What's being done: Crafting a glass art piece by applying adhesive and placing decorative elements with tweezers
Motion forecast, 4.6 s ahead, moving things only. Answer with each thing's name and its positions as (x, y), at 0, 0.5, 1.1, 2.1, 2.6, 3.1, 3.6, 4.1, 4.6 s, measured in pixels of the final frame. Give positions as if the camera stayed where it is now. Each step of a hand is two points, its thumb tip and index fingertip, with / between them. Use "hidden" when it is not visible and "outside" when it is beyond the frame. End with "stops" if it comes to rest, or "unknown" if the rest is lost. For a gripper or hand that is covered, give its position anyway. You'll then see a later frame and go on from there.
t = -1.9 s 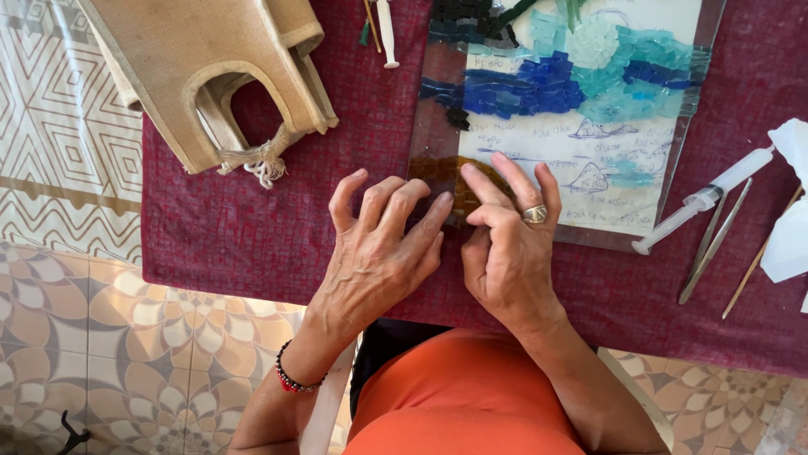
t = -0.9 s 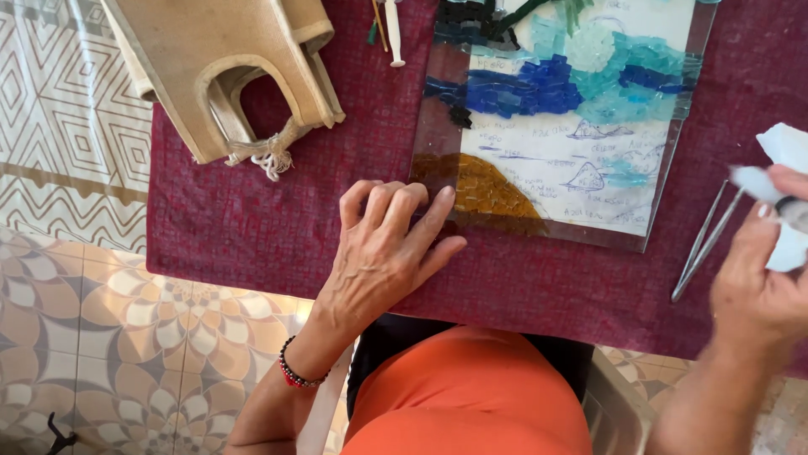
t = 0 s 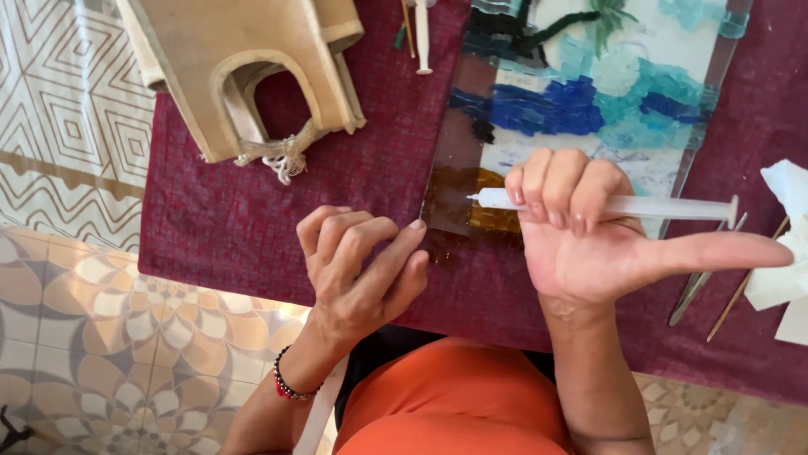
large plastic syringe of white adhesive: (600, 205) (536, 205) (532, 206) (542, 211) (554, 212) (554, 209) (562, 201) (573, 205) (602, 209)
left hand: (424, 246)/(424, 228) (395, 244)/(405, 226) (401, 243)/(410, 226) (406, 240)/(413, 226) (407, 241)/(413, 226) (408, 241)/(415, 226) (408, 240)/(415, 226) stops
right hand: (748, 282)/(590, 233) (682, 255)/(545, 234) (665, 248)/(541, 232) (672, 238)/(552, 232) (687, 241)/(563, 234) (686, 234)/(563, 234) (704, 225)/(578, 222) (711, 238)/(585, 227) (742, 267)/(607, 231)

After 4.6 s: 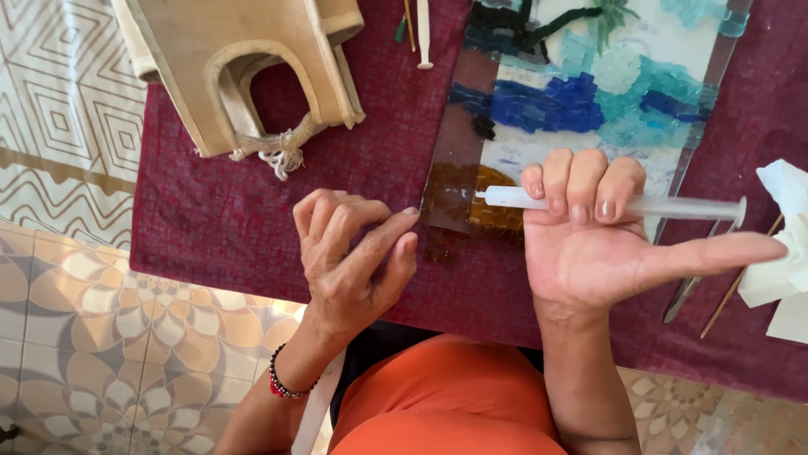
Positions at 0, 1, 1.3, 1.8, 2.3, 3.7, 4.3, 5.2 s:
large plastic syringe of white adhesive: (606, 203) (697, 223) (737, 248) (736, 258) (738, 239) (718, 228) (690, 214) (690, 214)
left hand: (409, 230)/(416, 215) (420, 223)/(429, 218) (407, 220)/(417, 211) (392, 231)/(408, 220) (394, 231)/(407, 218) (405, 229)/(420, 218) (382, 203)/(388, 184) (380, 207)/(385, 186)
right hand: (745, 263)/(609, 226) (745, 276)/(730, 218) (773, 314)/(765, 266) (735, 269)/(748, 249) (741, 255)/(719, 252) (699, 247)/(746, 215) (454, 215)/(460, 216) (431, 188)/(435, 192)

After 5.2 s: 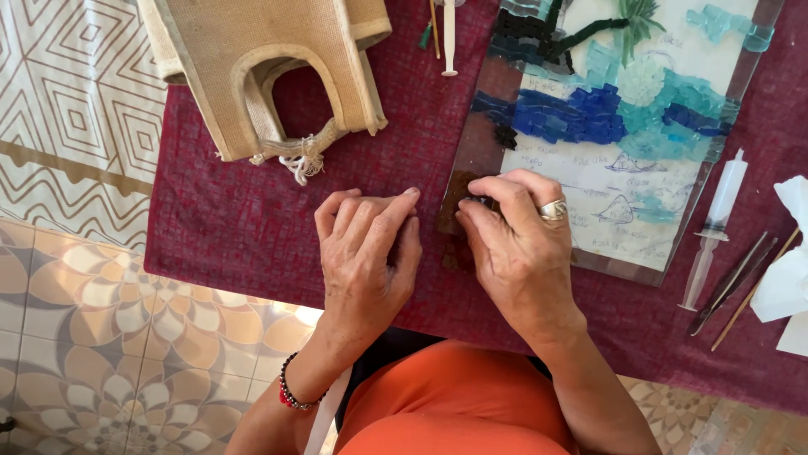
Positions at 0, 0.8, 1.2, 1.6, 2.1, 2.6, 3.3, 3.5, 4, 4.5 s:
small amber glass piece: (460, 207) (467, 200) (468, 200) (476, 199) (468, 197) (468, 196) hidden hidden hidden hidden
right hand: (461, 198)/(465, 202) (471, 191)/(474, 189) (475, 194)/(473, 192) (497, 241)/(475, 203) (482, 238)/(465, 199) (481, 231)/(468, 197) (477, 217)/(470, 186) (473, 218)/(472, 185) (483, 229)/(469, 201) (489, 227)/(472, 201)

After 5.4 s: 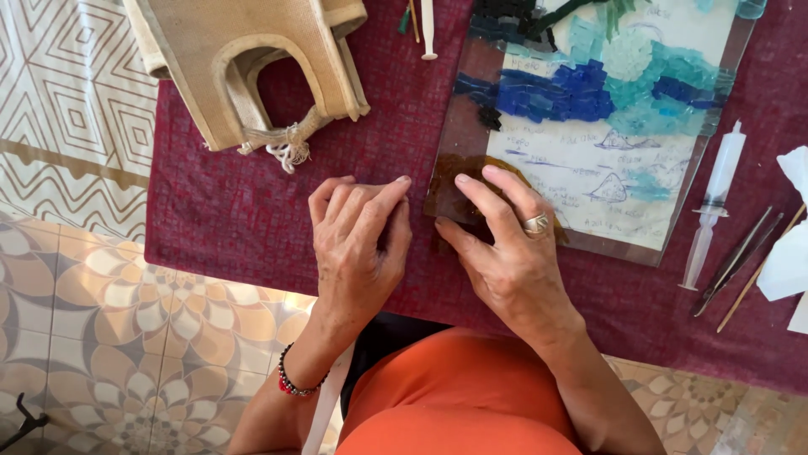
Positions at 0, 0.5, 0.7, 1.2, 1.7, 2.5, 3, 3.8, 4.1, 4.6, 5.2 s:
small amber glass piece: hidden (442, 232) (443, 232) (442, 225) (475, 184) (463, 189) (466, 178) (465, 184) stops
right hand: (447, 221)/(442, 218) (446, 221)/(445, 220) (450, 218)/(449, 228) (446, 215)/(444, 206) (477, 174)/(482, 177) (463, 178)/(469, 183) (475, 187)/(466, 176) (475, 198)/(462, 185) (471, 194)/(463, 184) (512, 196)/(496, 173) (488, 206)/(461, 186)

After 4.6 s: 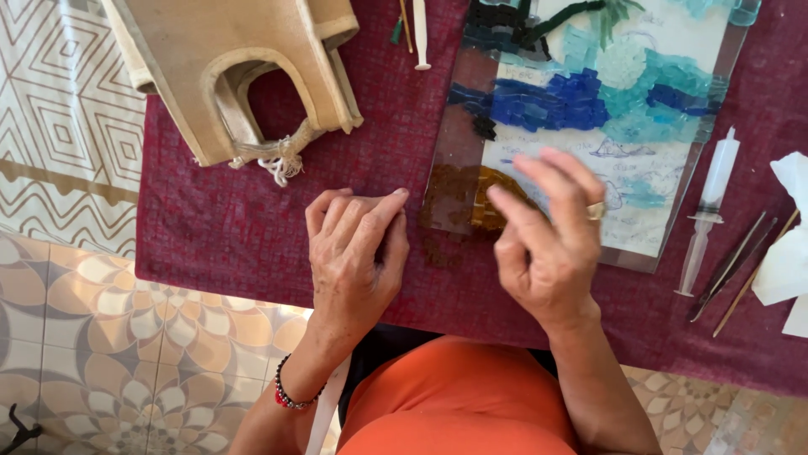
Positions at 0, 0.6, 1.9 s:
right hand: (510, 209)/(494, 186) (485, 218)/(459, 199) (486, 220)/(459, 198)

